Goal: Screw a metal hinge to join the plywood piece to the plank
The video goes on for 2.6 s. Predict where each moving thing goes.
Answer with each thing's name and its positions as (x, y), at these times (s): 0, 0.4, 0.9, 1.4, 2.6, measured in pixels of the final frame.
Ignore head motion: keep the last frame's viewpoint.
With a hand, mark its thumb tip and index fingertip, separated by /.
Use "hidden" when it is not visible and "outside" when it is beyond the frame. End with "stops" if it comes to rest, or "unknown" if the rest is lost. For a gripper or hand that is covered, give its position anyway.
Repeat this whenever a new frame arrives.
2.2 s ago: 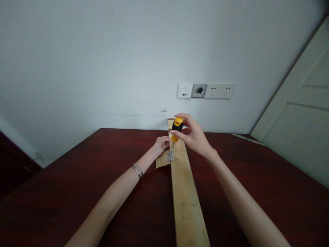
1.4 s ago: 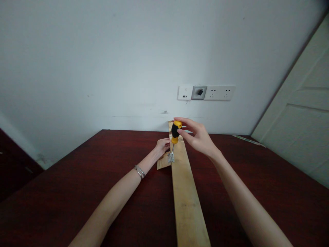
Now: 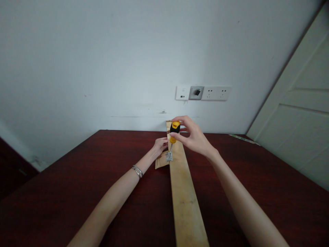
yellow and black screwdriver: (173, 139) (172, 138) (175, 136) (179, 132) (175, 139)
right hand: (173, 134)/(171, 122) (175, 135)/(171, 121) (174, 132)/(178, 117) (181, 126)/(185, 108) (176, 132)/(178, 116)

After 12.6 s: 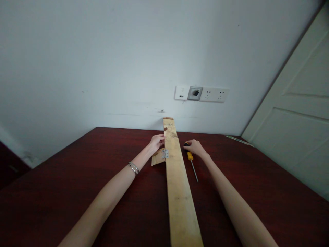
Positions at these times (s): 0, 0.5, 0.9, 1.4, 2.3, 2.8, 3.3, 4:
small plywood piece with metal hinge: (158, 157) (158, 157) (158, 157) (159, 157) (157, 157) (158, 158) (157, 158) (164, 149)
left hand: (167, 138)/(167, 136) (167, 138)/(167, 135) (167, 138)/(167, 136) (167, 139)/(167, 136) (166, 139)/(166, 137) (152, 165)/(157, 153) (152, 172)/(155, 156) (165, 144)/(168, 134)
right hand: (184, 147)/(185, 144) (184, 148)/(185, 144) (187, 143)/(191, 138) (173, 189)/(185, 168) (171, 185)/(178, 177) stops

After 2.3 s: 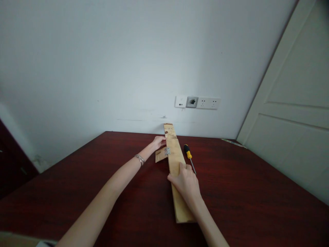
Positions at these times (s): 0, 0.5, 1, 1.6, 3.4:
small plywood piece with metal hinge: (161, 155) (162, 154) (161, 155) (167, 146) (164, 148)
left hand: (168, 140)/(168, 138) (157, 159)/(161, 150) (157, 165)/(160, 154) (168, 141)/(170, 133) (160, 151)/(168, 143)

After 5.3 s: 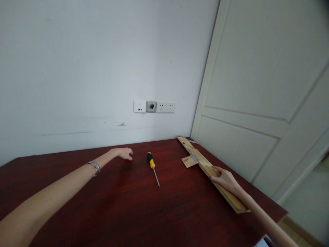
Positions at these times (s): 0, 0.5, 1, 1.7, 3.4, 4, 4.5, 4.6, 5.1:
yellow and black screwdriver: (153, 165) (153, 165) (153, 165) (153, 165) (176, 145) (175, 146) (175, 144) (175, 144) (176, 146)
left hand: (132, 160)/(132, 158) (132, 164)/(132, 158) (131, 164)/(132, 158) (131, 164)/(131, 159) (132, 165)/(129, 163) (132, 165)/(129, 163) (132, 165)/(129, 164) (132, 165)/(129, 164) (130, 164)/(131, 160)
right hand: (211, 176)/(212, 167) (211, 176)/(211, 167) (211, 176)/(211, 168) (192, 162)/(191, 155) (175, 145)/(177, 143) (174, 146)/(177, 145) (172, 144)/(176, 142) (169, 143)/(172, 142) (148, 157)/(150, 153)

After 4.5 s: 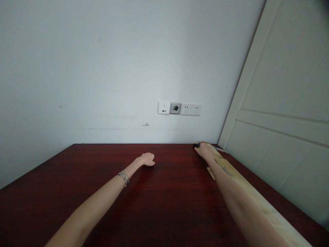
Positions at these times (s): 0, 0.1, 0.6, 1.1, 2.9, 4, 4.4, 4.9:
long wooden plank: (241, 181) (241, 181) (241, 181) (241, 181) (241, 181) (242, 183) (230, 178) (182, 179)
small plywood piece with metal hinge: (211, 173) (211, 173) (211, 173) (211, 173) (211, 173) (219, 171) (204, 164) (162, 168)
left hand: (154, 164)/(151, 162) (154, 164)/(151, 162) (152, 163)/(153, 158) (143, 161)/(142, 157) (187, 161)/(184, 153) (217, 178)/(213, 167) (200, 172)/(199, 158) (158, 176)/(161, 159)
right hand: (196, 148)/(200, 147) (193, 147)/(196, 146) (169, 158)/(172, 155) (168, 162)/(170, 159) unknown

